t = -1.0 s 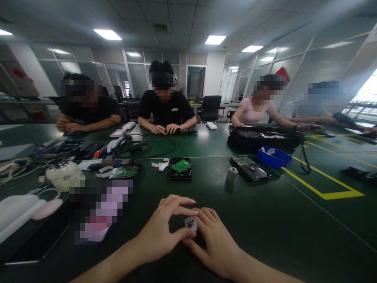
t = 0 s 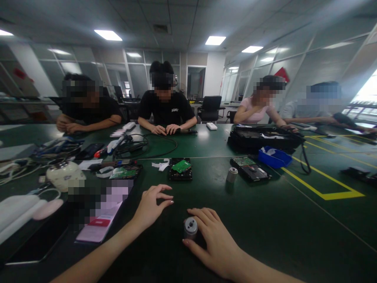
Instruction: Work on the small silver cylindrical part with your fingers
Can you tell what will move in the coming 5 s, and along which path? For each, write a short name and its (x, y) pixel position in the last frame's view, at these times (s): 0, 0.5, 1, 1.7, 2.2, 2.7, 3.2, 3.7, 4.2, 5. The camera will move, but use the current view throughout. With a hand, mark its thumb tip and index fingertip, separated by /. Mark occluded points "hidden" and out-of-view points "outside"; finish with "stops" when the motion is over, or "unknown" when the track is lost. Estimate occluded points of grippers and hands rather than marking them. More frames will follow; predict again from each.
left hand: (173, 200)/(173, 190) (191, 221)/(195, 220) (191, 232)/(188, 224) (192, 231)/(191, 207) (192, 233)/(193, 211) (191, 225)/(196, 221) (175, 203)/(175, 197) (185, 211)/(186, 209) (192, 229)/(196, 220) (192, 227)/(197, 218)

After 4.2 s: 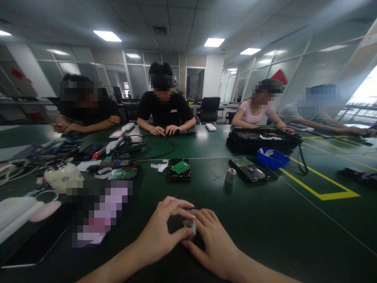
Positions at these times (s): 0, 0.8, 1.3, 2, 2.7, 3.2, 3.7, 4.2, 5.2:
left hand: (191, 229)/(195, 221) (191, 228)/(195, 219) (173, 200)/(171, 192) (188, 216)/(188, 214) (189, 233)/(186, 226) (192, 229)/(196, 223) (172, 196)/(171, 196) (177, 202)/(177, 200) (190, 230)/(192, 223)

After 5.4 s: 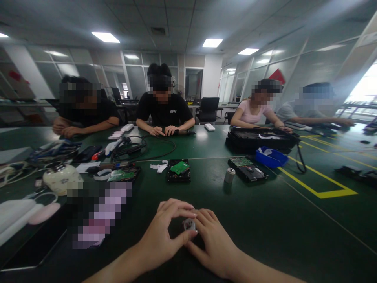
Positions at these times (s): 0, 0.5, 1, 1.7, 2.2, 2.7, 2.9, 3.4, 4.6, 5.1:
left hand: (192, 230)/(194, 217) (180, 204)/(181, 203) (169, 200)/(171, 190) (190, 227)/(194, 222) (189, 232)/(192, 212) (189, 226)/(194, 222) (188, 216)/(188, 214) (169, 200)/(168, 193) (188, 233)/(188, 214) (189, 226)/(193, 222)

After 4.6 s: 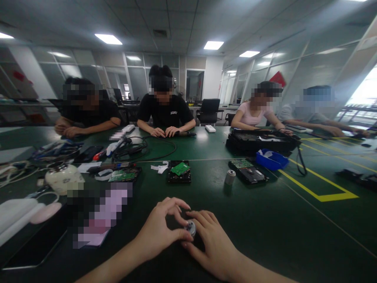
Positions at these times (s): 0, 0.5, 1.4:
left hand: (188, 234)/(189, 215) (189, 228)/(194, 223) (174, 199)/(172, 195)
right hand: (185, 245)/(184, 227) (185, 245)/(182, 224) (184, 236)/(186, 224)

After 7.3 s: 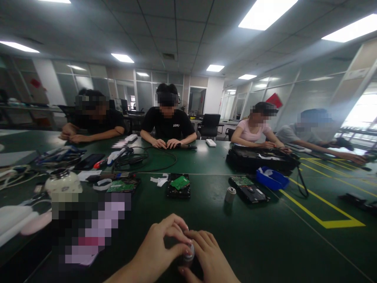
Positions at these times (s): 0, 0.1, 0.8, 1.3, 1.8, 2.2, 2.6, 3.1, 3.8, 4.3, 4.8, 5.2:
left hand: (188, 243)/(189, 238) (190, 247)/(192, 241) (189, 253)/(195, 245) (169, 216)/(168, 209) (181, 228)/(181, 223) (187, 258)/(195, 244) (186, 251)/(189, 228) (183, 231)/(184, 225) (177, 223)/(175, 216) (188, 244)/(189, 239) (185, 254)/(193, 233) (186, 251)/(191, 235)

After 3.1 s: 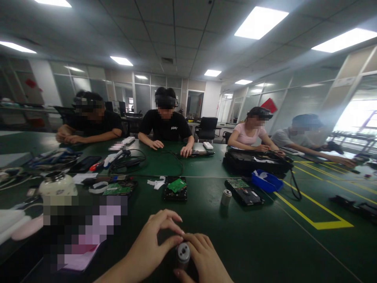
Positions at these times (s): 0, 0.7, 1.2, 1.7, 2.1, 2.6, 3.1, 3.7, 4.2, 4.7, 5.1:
left hand: (179, 232)/(180, 227) (173, 225)/(172, 217) (184, 245)/(185, 240) (180, 255)/(189, 234) (182, 252)/(187, 236) (164, 219)/(164, 211) (167, 221)/(167, 214) (182, 247)/(187, 236) (185, 266)/(184, 227) (183, 267)/(184, 230) (183, 269)/(184, 232)
right hand: (176, 275)/(176, 246) (176, 275)/(176, 247) (176, 277)/(176, 245) (177, 276)/(176, 249) (177, 275)/(176, 248) (176, 275)/(177, 247) (178, 276)/(178, 246) (179, 274)/(178, 244) (194, 252)/(188, 246) (191, 231)/(188, 233) (197, 231)/(194, 223)

